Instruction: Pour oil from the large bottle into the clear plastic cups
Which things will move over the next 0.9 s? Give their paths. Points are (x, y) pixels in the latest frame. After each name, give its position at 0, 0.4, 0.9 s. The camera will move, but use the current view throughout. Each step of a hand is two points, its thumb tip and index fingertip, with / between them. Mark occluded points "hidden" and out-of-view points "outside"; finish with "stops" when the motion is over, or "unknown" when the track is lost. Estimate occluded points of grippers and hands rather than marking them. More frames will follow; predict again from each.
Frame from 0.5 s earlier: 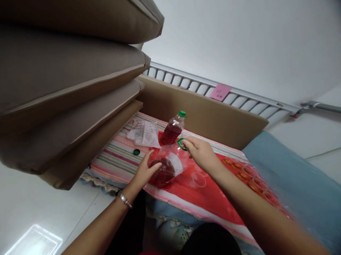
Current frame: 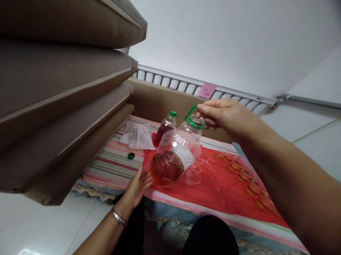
large open oil bottle with green handle: (175, 156) (168, 172) (156, 178)
left hand: (143, 167)/(150, 171) (141, 169)/(149, 166) (129, 172)/(129, 169)
right hand: (193, 107)/(198, 118) (197, 146)/(193, 152) (188, 185)/(188, 189)

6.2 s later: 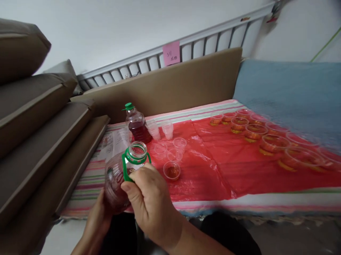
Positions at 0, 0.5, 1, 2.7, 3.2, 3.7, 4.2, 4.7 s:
large open oil bottle with green handle: (123, 177) (117, 184) (123, 184) hidden hidden (129, 173) (126, 177) (135, 175)
clear plastic cup: (172, 171) (172, 171) (168, 174) (235, 131) (233, 130) (219, 129) hidden hidden
left hand: (111, 184)/(115, 186) (117, 181)/(111, 167) (132, 171)/(120, 149) unknown
right hand: (127, 180)/(128, 197) (123, 173)/(125, 186) (162, 177)/(163, 171) (225, 121)/(229, 121) (224, 119)/(227, 120) (215, 126)/(214, 127) (135, 177)/(133, 170) (143, 173)/(150, 180)

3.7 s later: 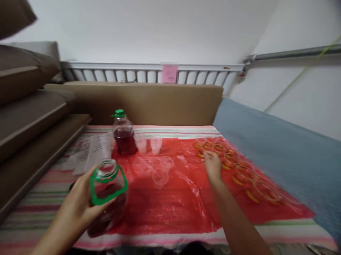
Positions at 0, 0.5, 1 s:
large open oil bottle with green handle: (107, 200) (104, 210) (114, 202)
left hand: (113, 195)/(103, 166) (124, 194)/(112, 163) (89, 196)/(98, 201)
right hand: (202, 150)/(201, 151) (119, 214)/(118, 205) (131, 209)/(138, 217)

